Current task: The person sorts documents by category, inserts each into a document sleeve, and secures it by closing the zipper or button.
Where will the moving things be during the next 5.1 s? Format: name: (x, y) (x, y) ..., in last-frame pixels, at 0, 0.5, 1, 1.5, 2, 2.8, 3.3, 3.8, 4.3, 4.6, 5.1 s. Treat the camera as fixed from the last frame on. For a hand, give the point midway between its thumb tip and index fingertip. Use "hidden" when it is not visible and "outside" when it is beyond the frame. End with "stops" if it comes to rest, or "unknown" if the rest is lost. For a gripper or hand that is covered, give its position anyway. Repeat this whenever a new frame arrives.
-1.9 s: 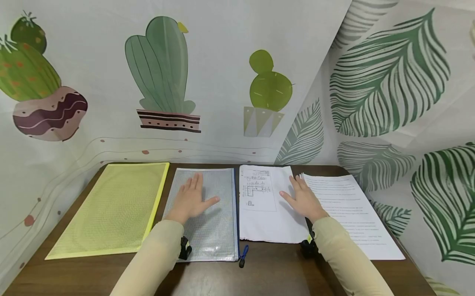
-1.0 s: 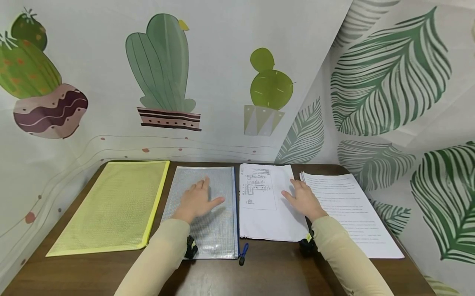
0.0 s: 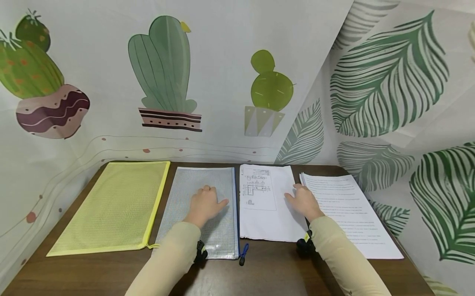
white papers with a diagram: (270, 201) (270, 201) (270, 202) (270, 201) (269, 199) (271, 193) (269, 192) (267, 194) (265, 198) stops
left hand: (221, 197) (226, 200) (233, 211) (234, 213) (231, 208) (226, 206) (226, 206) (227, 206) stops
right hand: (292, 190) (292, 192) (292, 201) (297, 197) (296, 192) (297, 190) (296, 189) (294, 190) (291, 191) stops

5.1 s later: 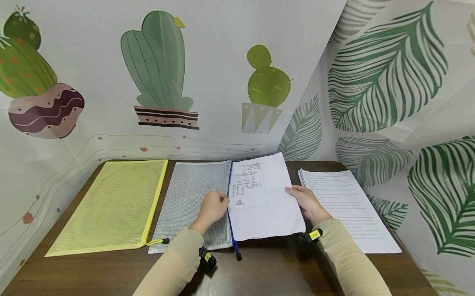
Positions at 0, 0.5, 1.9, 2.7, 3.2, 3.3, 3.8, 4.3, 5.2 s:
white papers with a diagram: (261, 197) (259, 195) (257, 195) (253, 196) (251, 196) (250, 196) (247, 200) (246, 199) (239, 198)
right hand: (288, 188) (286, 186) (281, 187) (279, 188) (276, 188) (276, 188) (274, 189) (276, 191) (270, 190)

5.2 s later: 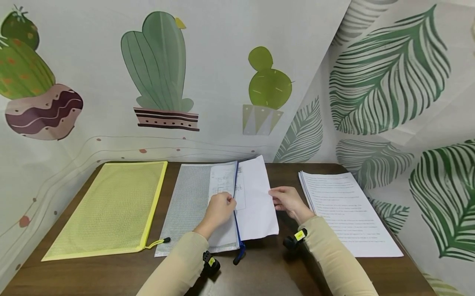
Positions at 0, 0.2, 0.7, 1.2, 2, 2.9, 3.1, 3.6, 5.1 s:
white papers with a diagram: (240, 201) (238, 200) (236, 201) (231, 202) (226, 201) (221, 201) (220, 202) (217, 201) (208, 203)
right hand: (270, 192) (269, 192) (265, 193) (261, 193) (256, 193) (251, 194) (251, 194) (248, 195) (241, 198)

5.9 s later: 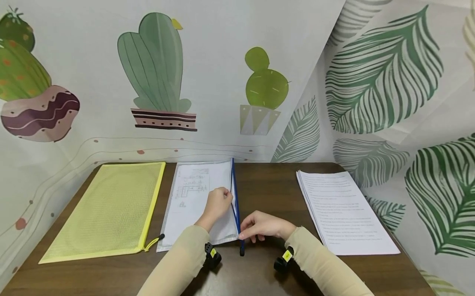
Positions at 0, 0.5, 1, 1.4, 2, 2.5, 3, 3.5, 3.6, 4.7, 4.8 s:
left hand: (231, 196) (236, 200) (239, 219) stops
right hand: (241, 238) (247, 243) (249, 242) (249, 242) (249, 240) (249, 240) (248, 236) (247, 230) (247, 229) (247, 221) (247, 221)

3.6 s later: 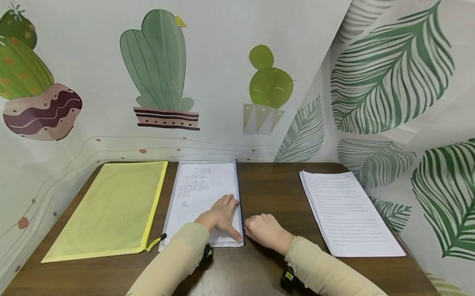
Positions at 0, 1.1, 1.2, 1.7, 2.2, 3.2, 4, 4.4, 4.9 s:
right hand: (250, 229) (250, 222) (250, 222) (248, 220) (247, 217) (245, 212) (245, 209) (247, 206) (246, 205)

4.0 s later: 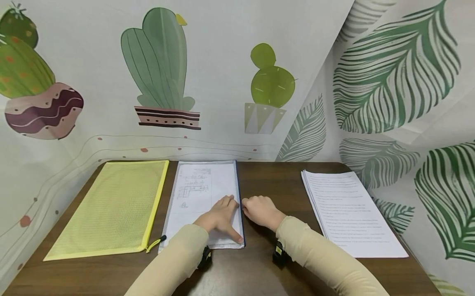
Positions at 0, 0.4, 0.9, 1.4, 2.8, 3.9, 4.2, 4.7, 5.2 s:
right hand: (246, 209) (248, 206) (247, 205) (247, 205) (248, 201) (248, 197) (247, 195) (247, 193) (247, 190)

